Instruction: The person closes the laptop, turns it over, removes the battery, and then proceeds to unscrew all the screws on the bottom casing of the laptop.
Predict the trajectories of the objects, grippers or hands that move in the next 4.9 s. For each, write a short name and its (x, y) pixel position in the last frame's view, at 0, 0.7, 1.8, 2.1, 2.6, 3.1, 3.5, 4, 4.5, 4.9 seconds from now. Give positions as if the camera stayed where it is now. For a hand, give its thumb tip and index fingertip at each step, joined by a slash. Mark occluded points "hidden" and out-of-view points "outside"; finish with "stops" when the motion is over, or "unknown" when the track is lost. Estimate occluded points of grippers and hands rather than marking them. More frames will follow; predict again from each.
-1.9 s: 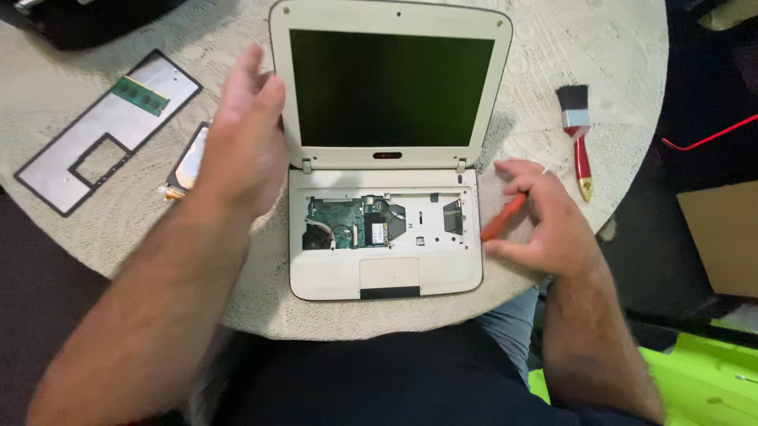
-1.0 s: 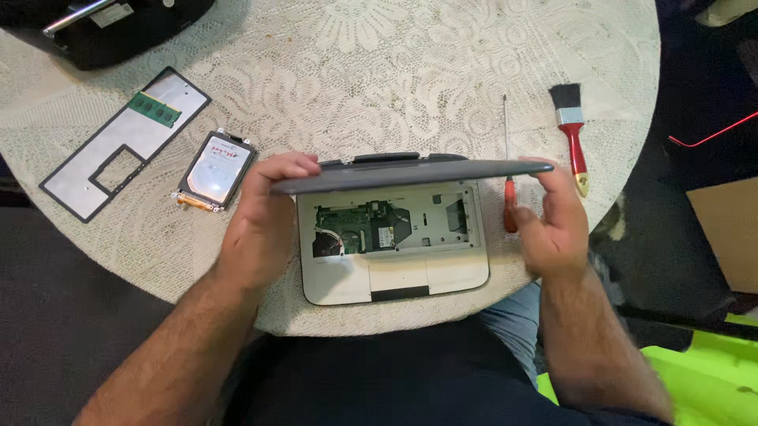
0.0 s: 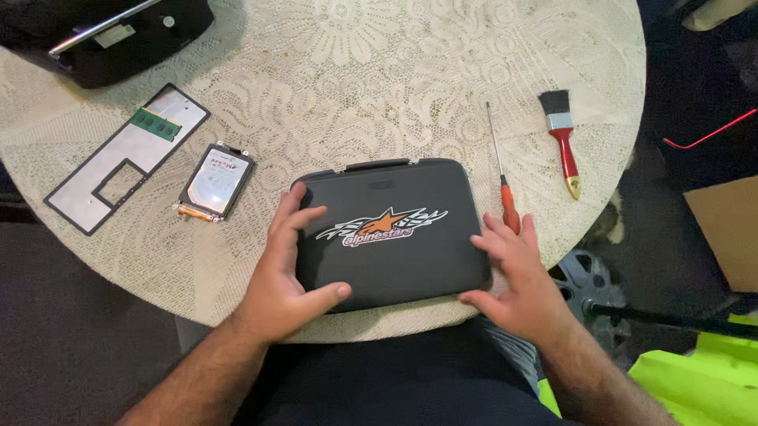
small dark gray laptop: (391, 235) (254, 233) (386, 223) (389, 229) (390, 232) (386, 233) stops
black laptop battery: hidden hidden (387, 168) (378, 177) (388, 177) (387, 178) (388, 180) (406, 177) hidden hidden
left hand: (350, 290)/(323, 207) (162, 298)/(253, 250) (320, 240)/(322, 197) (322, 255)/(299, 213) (364, 204)/(366, 169) (371, 196)/(377, 165) (375, 189)/(375, 180) (390, 194)/(385, 191) (391, 189)/(389, 186) (391, 188)/(389, 186)
right hand: (457, 297)/(472, 237) (325, 350)/(298, 280) (493, 197)/(496, 181) (415, 206)/(430, 156) (411, 201)/(410, 160) (412, 200)/(401, 163) (414, 201)/(404, 168) (415, 198)/(402, 168) (407, 192)/(404, 172) (405, 190)/(405, 172)

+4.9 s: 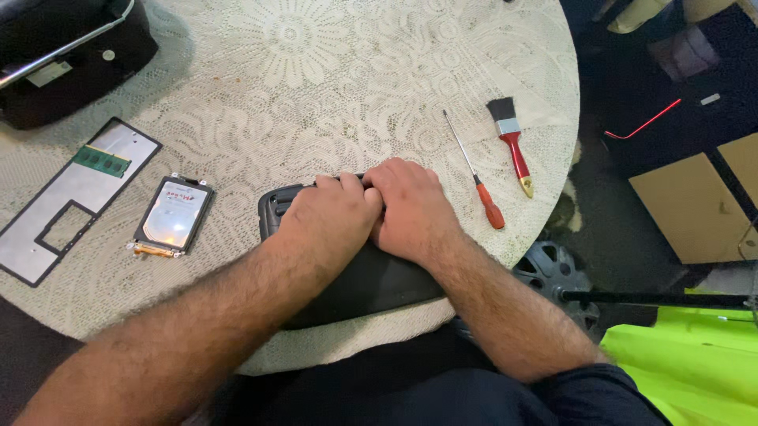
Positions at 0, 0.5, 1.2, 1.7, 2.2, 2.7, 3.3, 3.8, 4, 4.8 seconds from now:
black laptop battery: hidden hidden hidden (367, 189) (344, 173) (328, 122) (317, 117) stops
orange-handled screwdriver: (480, 186) (480, 186) (480, 186) (480, 186) (480, 186) (480, 186) (480, 186) (480, 186) (468, 180) (426, 98)
left hand: (355, 207)/(353, 205) (354, 209)/(353, 206) (355, 210)/(353, 207) (346, 192)/(346, 197) (308, 180)/(299, 157) (251, 125)/(218, 97) (263, 140)/(265, 136) (285, 171)/(295, 165) (286, 170)/(298, 167) (262, 155)/(282, 150)
right hand: (369, 208)/(367, 190) (366, 207)/(366, 190) (365, 207)/(366, 190) (383, 194)/(375, 176) (363, 189)/(368, 145) (363, 144)/(357, 116) (345, 134)/(344, 112) (444, 170)/(456, 144) (466, 209)/(478, 166) (470, 90)/(486, 77)

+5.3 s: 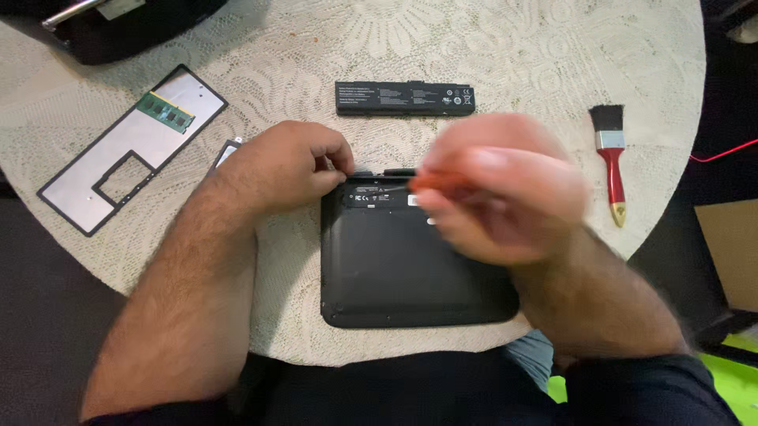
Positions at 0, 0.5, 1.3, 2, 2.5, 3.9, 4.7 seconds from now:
orange-handled screwdriver: (429, 182) (400, 159) (404, 160) (403, 166) (374, 158) (356, 133) (362, 127)
left hand: (332, 176)/(348, 178) (327, 186)/(349, 192) (331, 187)/(351, 189) (331, 188)/(351, 195) (360, 198)/(367, 186) (360, 166)/(370, 173) (364, 173)/(363, 181)
right hand: (422, 184)/(471, 156) (383, 154)/(403, 111) (388, 161)/(413, 120) (391, 169)/(412, 137) (388, 167)/(375, 132) (391, 114)/(364, 90) (399, 111)/(376, 70)

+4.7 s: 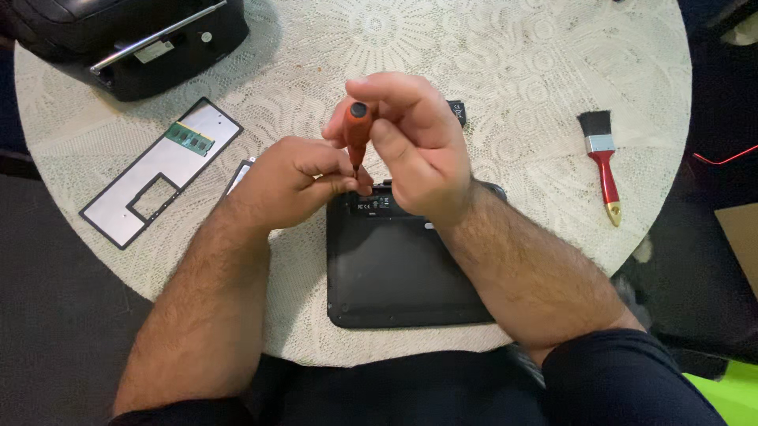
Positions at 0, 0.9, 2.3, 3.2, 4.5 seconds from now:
orange-handled screwdriver: (356, 142) (350, 132) (375, 131) (414, 106) (395, 112)
left hand: (359, 182)/(359, 189) (361, 185)/(364, 187) (337, 192)/(351, 185) (336, 161)/(338, 165) (234, 176)/(249, 179)
right hand: (377, 122)/(354, 90) (361, 140)/(345, 85) (357, 145)/(355, 91) (407, 107)/(425, 55) (384, 118)/(400, 78)

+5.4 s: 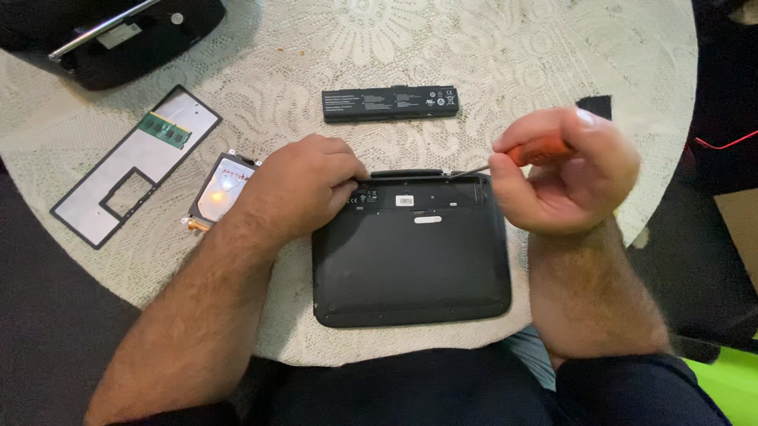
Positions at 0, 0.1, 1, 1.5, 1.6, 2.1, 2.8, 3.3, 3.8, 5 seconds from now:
orange-handled screwdriver: (521, 155) (521, 150) (513, 150) (502, 155) (502, 160) (543, 142) (504, 127) (504, 129) (500, 121) (478, 115)
left hand: (352, 183)/(362, 181) (351, 184)/(362, 181) (349, 185)/(359, 183) (354, 184)/(359, 184) (357, 186)/(359, 184) (477, 172)/(492, 151) (490, 177)/(463, 162) (474, 165)/(473, 164) (469, 157)/(483, 161) (473, 163)/(451, 154)
right hand: (497, 151)/(574, 123) (495, 151)/(569, 113) (489, 145)/(557, 112) (564, 138)/(529, 120) (562, 129)/(525, 139) (621, 105)/(543, 129) (476, 153)/(512, 97) (508, 146)/(506, 80) (515, 121)/(506, 82) (464, 145)/(480, 116)

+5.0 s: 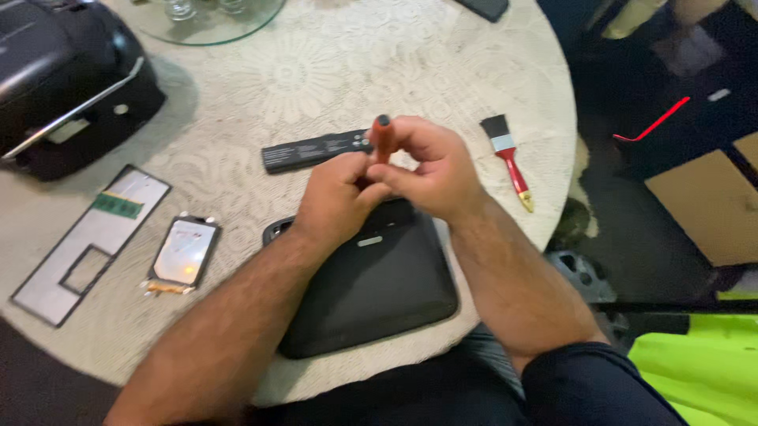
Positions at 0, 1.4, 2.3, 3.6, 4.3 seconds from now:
orange-handled screwdriver: (381, 147) (427, 156) (415, 163) (419, 151) (414, 150)
left hand: (393, 187)/(374, 182) (311, 218)/(329, 207) stops
right hand: (368, 172)/(376, 148) (407, 175)/(405, 150) (399, 181)/(392, 160) (384, 173)/(391, 148) (401, 171)/(389, 138)

